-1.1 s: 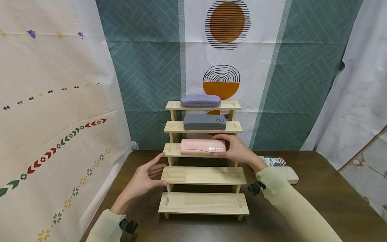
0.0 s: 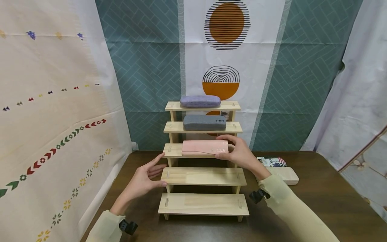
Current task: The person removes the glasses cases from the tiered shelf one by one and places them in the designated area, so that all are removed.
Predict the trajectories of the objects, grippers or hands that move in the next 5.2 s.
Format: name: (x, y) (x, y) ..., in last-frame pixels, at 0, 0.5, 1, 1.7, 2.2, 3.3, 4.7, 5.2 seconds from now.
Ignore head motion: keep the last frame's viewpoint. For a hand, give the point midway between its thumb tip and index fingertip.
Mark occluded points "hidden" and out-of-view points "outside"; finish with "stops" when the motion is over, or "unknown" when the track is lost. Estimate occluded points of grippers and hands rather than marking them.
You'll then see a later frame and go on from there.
pink glasses case: (205, 148) (208, 151) (211, 153) (221, 158) (230, 161) (247, 166) (283, 178) (291, 187)
right hand: (214, 147) (217, 149) (222, 152) (232, 156) (242, 160) (261, 166) (298, 178) (305, 186)

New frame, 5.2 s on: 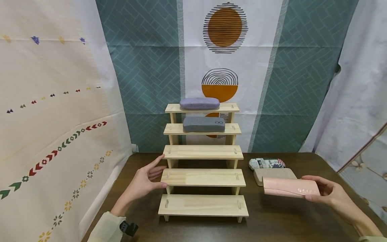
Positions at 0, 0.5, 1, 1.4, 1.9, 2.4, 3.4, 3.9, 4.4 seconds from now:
pink glasses case: (290, 188) (290, 191) (288, 192) (287, 191) stops
right hand: (304, 186) (302, 188) (300, 189) (298, 189) (298, 190) stops

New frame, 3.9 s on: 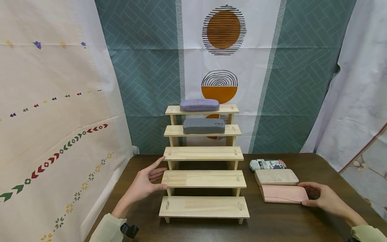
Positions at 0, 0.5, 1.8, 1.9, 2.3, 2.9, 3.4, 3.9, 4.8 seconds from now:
pink glasses case: (284, 194) (284, 191) (282, 191) (282, 191) (268, 191) stops
right hand: (300, 195) (299, 193) (299, 193) (299, 193) (299, 191) (272, 181) (247, 166) (232, 142) (215, 125)

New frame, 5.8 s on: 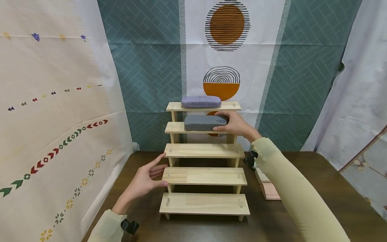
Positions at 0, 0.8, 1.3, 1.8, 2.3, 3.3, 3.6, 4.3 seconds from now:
gray glasses case: (206, 123) (207, 124) (208, 123) (209, 123) (212, 125) (229, 142) (234, 148) (249, 165)
right hand: (212, 122) (213, 123) (214, 121) (217, 121) (220, 123) (238, 140) (243, 147) (259, 164)

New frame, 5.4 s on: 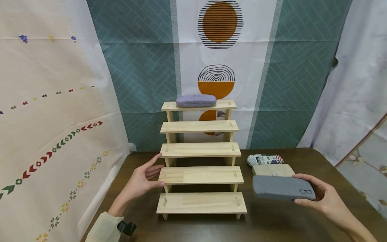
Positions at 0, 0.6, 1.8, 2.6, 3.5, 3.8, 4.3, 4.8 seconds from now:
gray glasses case: (283, 188) (292, 199) (292, 206) (290, 205) (289, 205) (288, 204) (290, 203) (269, 200)
right hand: (294, 187) (303, 197) (301, 202) (299, 205) (298, 204) (298, 204) (298, 203) (285, 183)

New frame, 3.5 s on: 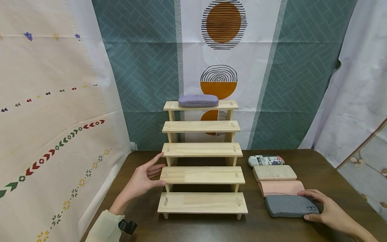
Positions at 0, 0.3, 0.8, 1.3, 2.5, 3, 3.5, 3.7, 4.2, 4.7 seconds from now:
gray glasses case: (292, 206) (292, 206) (293, 205) (275, 201) stops
right hand: (299, 205) (299, 205) (299, 204) (287, 184) (230, 119) (219, 104) (206, 99) stops

